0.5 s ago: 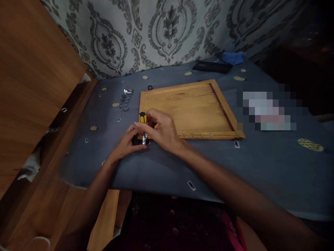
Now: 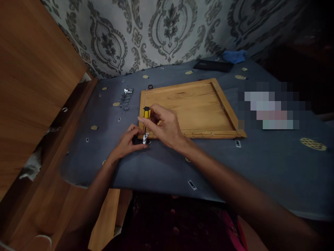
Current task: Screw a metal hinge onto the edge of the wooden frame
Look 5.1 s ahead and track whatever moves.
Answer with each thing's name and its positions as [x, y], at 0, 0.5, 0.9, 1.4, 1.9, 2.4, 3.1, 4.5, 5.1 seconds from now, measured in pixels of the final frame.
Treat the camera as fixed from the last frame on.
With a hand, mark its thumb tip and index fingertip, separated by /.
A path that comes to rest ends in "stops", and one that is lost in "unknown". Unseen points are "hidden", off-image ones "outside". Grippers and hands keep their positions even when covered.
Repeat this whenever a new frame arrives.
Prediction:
yellow and black screwdriver: [146, 117] [145, 119] [142, 120] [141, 122] [147, 115] [144, 119] [141, 124] [144, 120] [143, 121]
right hand: [138, 117]/[153, 122] [136, 119]/[152, 124] [135, 122]/[145, 126] [132, 123]/[148, 125] [138, 114]/[156, 121] [135, 119]/[152, 124] [133, 127]/[146, 130] [135, 120]/[152, 126] [135, 122]/[151, 127]

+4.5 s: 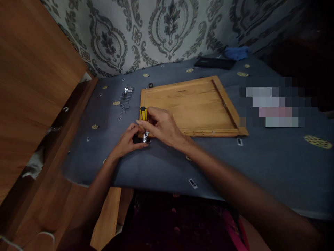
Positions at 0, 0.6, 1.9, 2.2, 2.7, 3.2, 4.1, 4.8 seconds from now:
yellow and black screwdriver: [144, 118] [143, 120] [153, 107] [151, 109] [145, 115] stops
right hand: [135, 118]/[152, 124] [134, 120]/[151, 125] [144, 105]/[152, 111] [142, 108]/[151, 115] [138, 115]/[150, 121] [137, 117]/[151, 123] [138, 117]/[150, 123] [140, 117]/[152, 122]

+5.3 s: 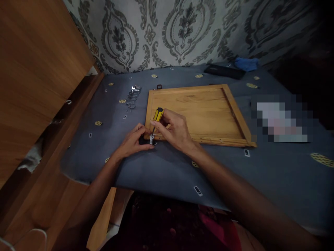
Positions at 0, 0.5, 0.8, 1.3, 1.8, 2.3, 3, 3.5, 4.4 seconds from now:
yellow and black screwdriver: [157, 119] [160, 117] [159, 118] [169, 111] [167, 112] [164, 110] stops
left hand: [154, 146]/[151, 135] [155, 145]/[151, 135] [155, 146]/[151, 135] [155, 147]/[152, 134] [155, 147]/[153, 134] [154, 146]/[152, 136] [140, 126]/[137, 122] [124, 100]/[121, 97] [128, 106]/[127, 106]
right hand: [150, 120]/[163, 126] [152, 117]/[164, 124] [151, 118]/[163, 125] [166, 103]/[166, 109] [164, 105]/[164, 105] [165, 107]/[166, 105] [174, 126]/[173, 123] [178, 131]/[171, 128] [174, 135]/[167, 132]

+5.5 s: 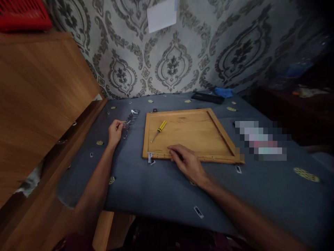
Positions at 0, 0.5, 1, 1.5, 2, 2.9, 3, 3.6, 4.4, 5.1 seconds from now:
small silver metal hinge: [125, 123] [151, 137] [160, 148] [160, 153] [165, 149] [162, 154] [162, 154] [158, 156] stops
left hand: [125, 120]/[124, 121] [149, 132]/[149, 133] [161, 143]/[160, 142] [163, 146]/[161, 147] [163, 153]/[162, 144] [165, 163]/[161, 153] [165, 163]/[161, 153] [160, 166]/[159, 154] [159, 167]/[155, 157] [159, 167]/[156, 156]
right hand: [172, 150]/[166, 149] [168, 154]/[163, 146] [162, 157]/[159, 150] [158, 160]/[160, 165] [163, 154]/[164, 158] [160, 158]/[161, 165] [160, 159]/[160, 165] [167, 154]/[163, 155] [165, 159]/[157, 156] [166, 158]/[160, 157]

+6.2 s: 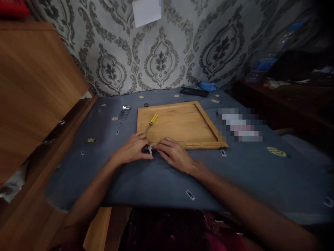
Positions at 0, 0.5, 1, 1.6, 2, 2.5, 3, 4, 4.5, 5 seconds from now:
left hand: [153, 158]/[149, 149] [154, 158]/[151, 148] [154, 158]/[149, 148] [154, 158]/[150, 149] [154, 158]/[148, 149] [154, 159]/[149, 148] [154, 158]/[148, 150] [153, 160]/[148, 149] [150, 153]/[148, 142] [153, 160]/[149, 149]

